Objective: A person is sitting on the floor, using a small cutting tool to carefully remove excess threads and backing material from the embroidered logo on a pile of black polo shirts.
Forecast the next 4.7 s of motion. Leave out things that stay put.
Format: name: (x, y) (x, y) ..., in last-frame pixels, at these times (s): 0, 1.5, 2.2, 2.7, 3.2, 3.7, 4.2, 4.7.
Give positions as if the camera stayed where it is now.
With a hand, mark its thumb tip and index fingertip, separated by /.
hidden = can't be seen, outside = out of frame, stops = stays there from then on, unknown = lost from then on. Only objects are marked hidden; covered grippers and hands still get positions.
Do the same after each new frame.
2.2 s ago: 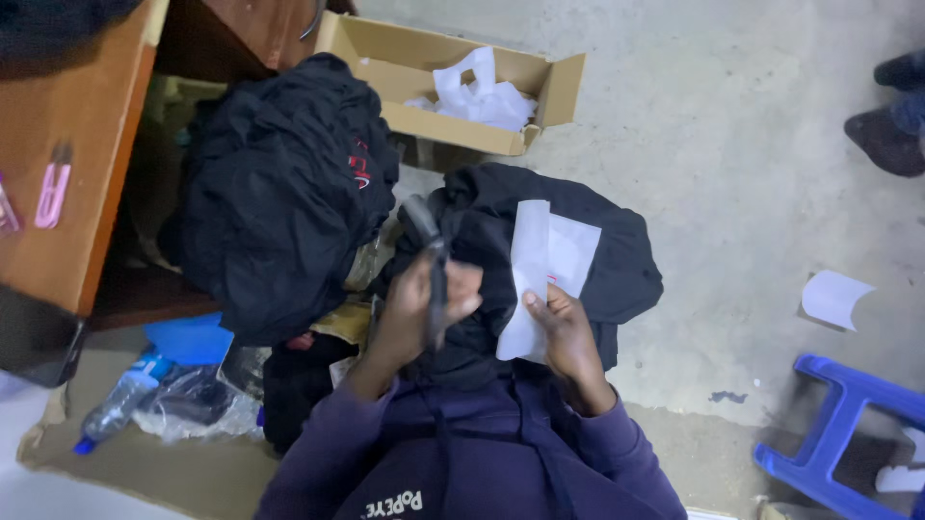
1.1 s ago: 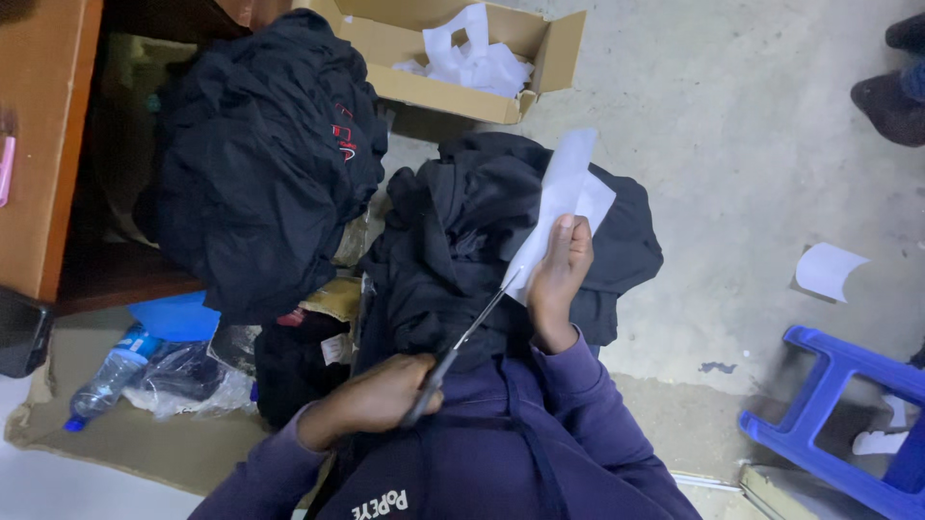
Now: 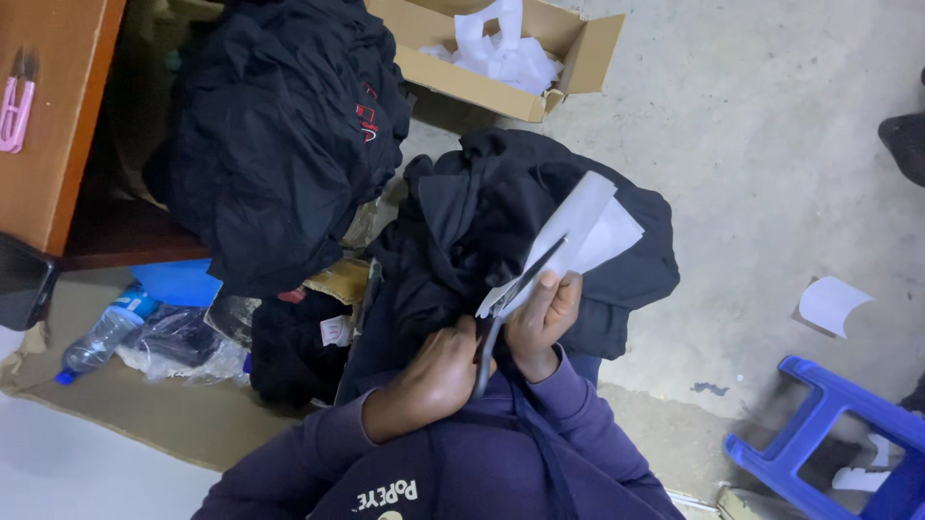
large scissors with dark handles: (499, 308) (459, 331) (486, 314) (480, 311) (454, 318) (474, 314) (476, 317) (461, 322)
white embroidery backing piece: (575, 243) (603, 281) (592, 302) (574, 309) (620, 293) (584, 273) (551, 299) (562, 332)
left hand: (490, 367)/(474, 356) (420, 376)/(413, 364) (440, 362)/(437, 347) (418, 350)/(410, 332) (403, 363)/(407, 342) (438, 365)/(431, 345) (442, 369)/(432, 357) (398, 328)/(401, 317)
right hand: (556, 287)/(542, 298) (585, 300)/(582, 299) (563, 326)/(558, 310) (592, 295)/(577, 310) (622, 288)/(621, 288) (561, 295)/(555, 287) (517, 329)/(512, 325) (595, 292)/(558, 276)

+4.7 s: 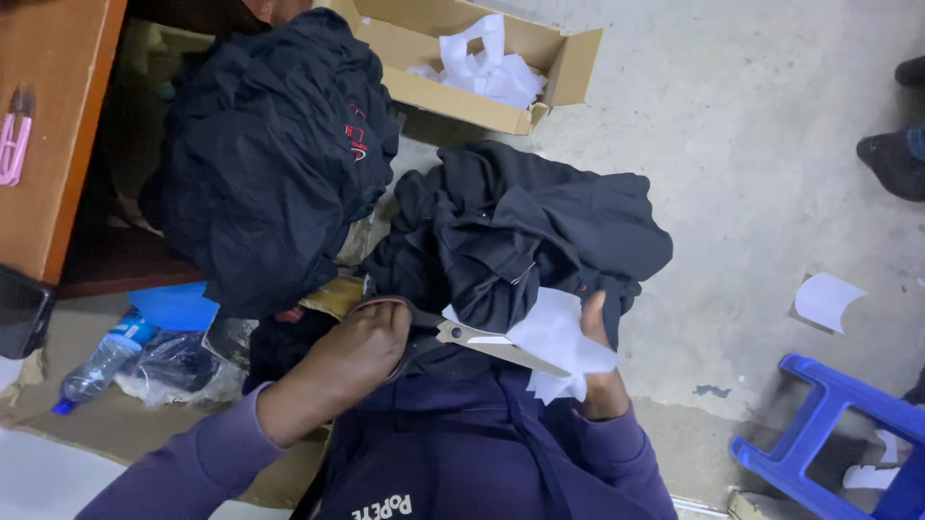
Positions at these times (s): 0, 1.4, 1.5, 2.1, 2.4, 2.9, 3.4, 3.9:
large scissors with dark handles: (457, 334) (451, 356) (450, 357) (458, 328) (464, 345) (450, 360) (476, 367) (501, 359)
black polo shirt: (506, 238) (501, 246) (501, 245) (499, 249) (503, 248) (505, 257) stops
white embroidery backing piece: (556, 339) (489, 373) (490, 370) (539, 356) (525, 346) (585, 357) (573, 387) (553, 404)
left hand: (394, 342)/(397, 331) (407, 398)/(398, 397) (402, 394)/(391, 398) (419, 373)/(418, 356) (417, 383)/(412, 369) (415, 414)/(408, 392) (436, 419)/(430, 395) (455, 397)/(454, 385)
right hand: (587, 299)/(550, 285) (482, 370)/(480, 365) (487, 372)/(493, 371) (533, 337)/(531, 311) (526, 335)/(531, 335) (612, 362)/(598, 361) (605, 352)/(610, 349) (561, 374)/(555, 369)

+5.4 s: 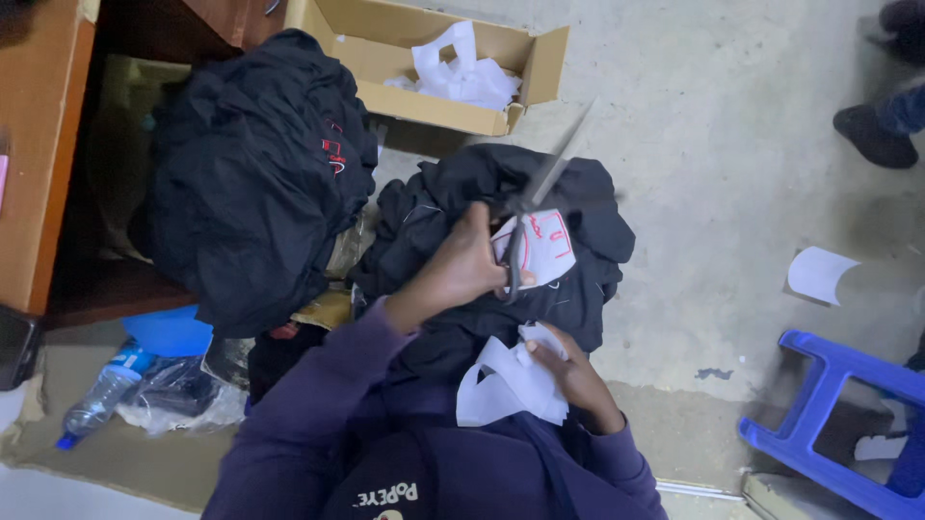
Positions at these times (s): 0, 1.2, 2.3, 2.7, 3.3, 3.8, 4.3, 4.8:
large scissors with dark handles: (526, 205) (294, 306) (477, 254) (390, 233) (337, 189) (494, 237) (445, 225) (353, 209)
black polo shirt: (491, 253) (278, 375) stops
black polo shirt: hidden (457, 254) (481, 274) (484, 279) (471, 273) (444, 267) (461, 253) (463, 233)
white embroidery backing piece: (512, 384) (482, 72) (491, 85) (491, 85) (491, 85) hidden hidden hidden
white embroidery backing piece: hidden hidden hidden (488, 324) (465, 305) (482, 198) (516, 241) (461, 233)
left hand: (528, 279)/(495, 230) (306, 362)/(302, 355) (527, 325)/(516, 298) (459, 326)/(461, 288) (408, 264)/(396, 238) (518, 308)/(505, 277) (464, 263)/(461, 260) (434, 279)/(421, 256)
right hand: (522, 349)/(522, 336) (499, 19)/(483, 20) (517, 324)/(511, 298) (511, 316)/(515, 326) (506, 320)/(491, 295) (534, 227)/(534, 230) (552, 264)/(547, 252) (534, 309)/(554, 288)

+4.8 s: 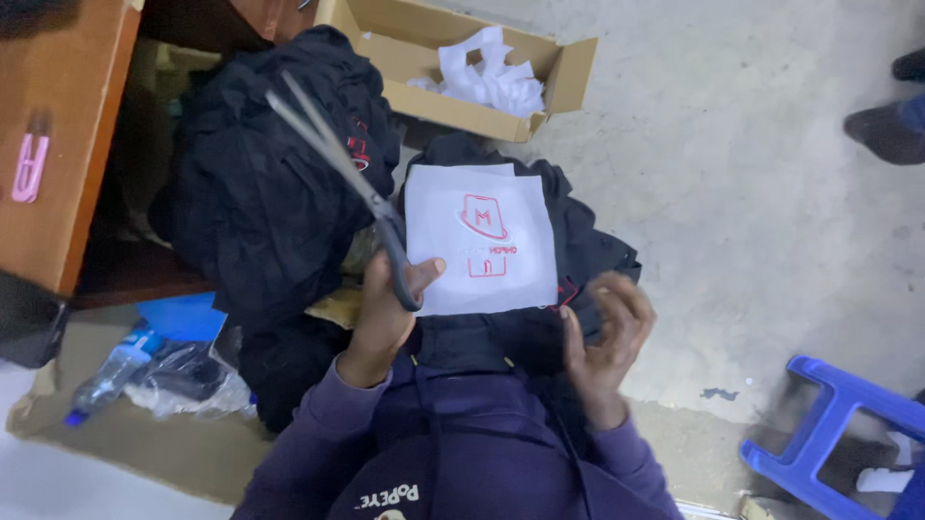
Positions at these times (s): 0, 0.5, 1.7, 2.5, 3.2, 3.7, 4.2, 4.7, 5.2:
large scissors with dark handles: (377, 207) (366, 211) (471, 123) (430, 375) (477, 318) (473, 309) (438, 330) (463, 333) (478, 324)
black polo shirt: (484, 238) (485, 230) (494, 234) (475, 238) (459, 234) (458, 232) (480, 229) stops
white embroidery backing piece: (481, 238) (496, 244) (527, 252) (549, 214) (545, 226) (526, 249) (544, 291) (563, 290) (541, 318)
left hand: (451, 282)/(440, 258) (438, 266)/(428, 258) (513, 200)/(498, 182) (411, 441)/(393, 435) (471, 375)/(455, 366) (463, 354)/(450, 354) (380, 349)/(378, 339) (428, 381)/(424, 370) (456, 383)/(443, 367)
right hand: (551, 321)/(574, 301) (544, 285)/(540, 287) (535, 285)/(531, 298) (554, 249)/(540, 241) (520, 292)/(513, 286) (509, 289)/(507, 289) (521, 292)/(529, 290) (538, 312)/(545, 301) (515, 346)/(518, 330)

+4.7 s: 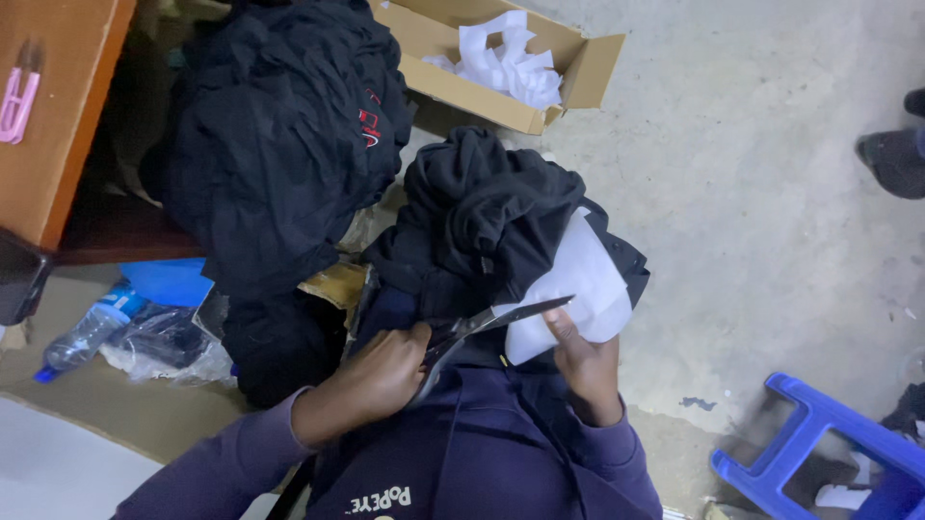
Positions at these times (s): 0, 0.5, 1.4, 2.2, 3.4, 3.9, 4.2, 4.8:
large scissors with dark handles: (465, 326) (482, 319) (448, 333) (464, 346) (442, 366) (456, 358) (467, 344) (453, 312)
white embroidery backing piece: (575, 292) (546, 317) (583, 324) (535, 320) (582, 337) (557, 346) (536, 354) (504, 336)
left hand: (426, 373)/(423, 361) (456, 378)/(443, 360) (390, 358)/(394, 344) (432, 411)/(417, 385) (392, 410)/(400, 391) (410, 402)/(414, 386) (424, 395)/(423, 378) (427, 360)/(416, 344)
right hand: (548, 312)/(555, 301) (519, 344)/(522, 328) (576, 313)/(570, 323) (518, 348)/(514, 337) (593, 331)/(590, 309) (553, 344)/(550, 299) (529, 352)/(531, 316) (496, 328)/(506, 302)

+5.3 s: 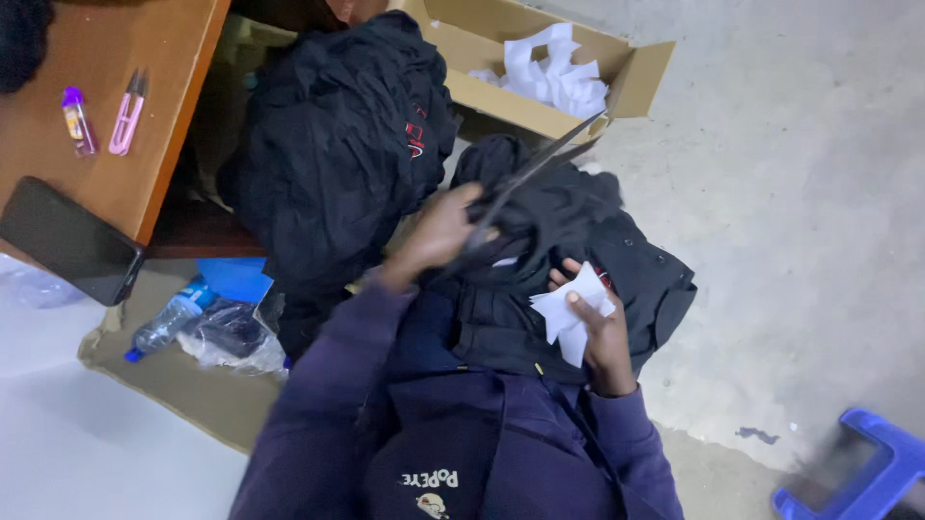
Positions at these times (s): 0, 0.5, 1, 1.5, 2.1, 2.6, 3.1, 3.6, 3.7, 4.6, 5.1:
large scissors with dark handles: (494, 205) (148, 378) (426, 254) (415, 252) (514, 267) (532, 260) (549, 251) (577, 285) (607, 289) (481, 160) (517, 239)
black polo shirt: (520, 217) (250, 400) (310, 343) stops
black polo shirt: (600, 296) (600, 296) (600, 296) (600, 296) (546, 270) (542, 277) (546, 270) (530, 267) (530, 258) (524, 278) (505, 261)
white embroidery backing piece: (574, 311) (575, 298) (578, 129) (599, 74) stops
left hand: (491, 242)/(484, 214) (163, 440)/(165, 410) (435, 310)/(429, 306) (432, 313)/(430, 316) (547, 343)/(538, 306) (491, 301)/(494, 265) (556, 310)/(546, 282) (572, 342)/(572, 312) (594, 353)/(597, 326) (503, 218)/(475, 201) (544, 295)/(544, 279)
right hand: (566, 304)/(569, 271) (565, 289)/(558, 275) (566, 95)/(564, 89) (596, 125)/(585, 126) (548, 330)/(539, 286) (686, 280)/(711, 276) (647, 299)/(654, 293) (551, 289)/(536, 290) (544, 285)/(531, 286) (648, 262)/(634, 268) (653, 295)/(656, 276)

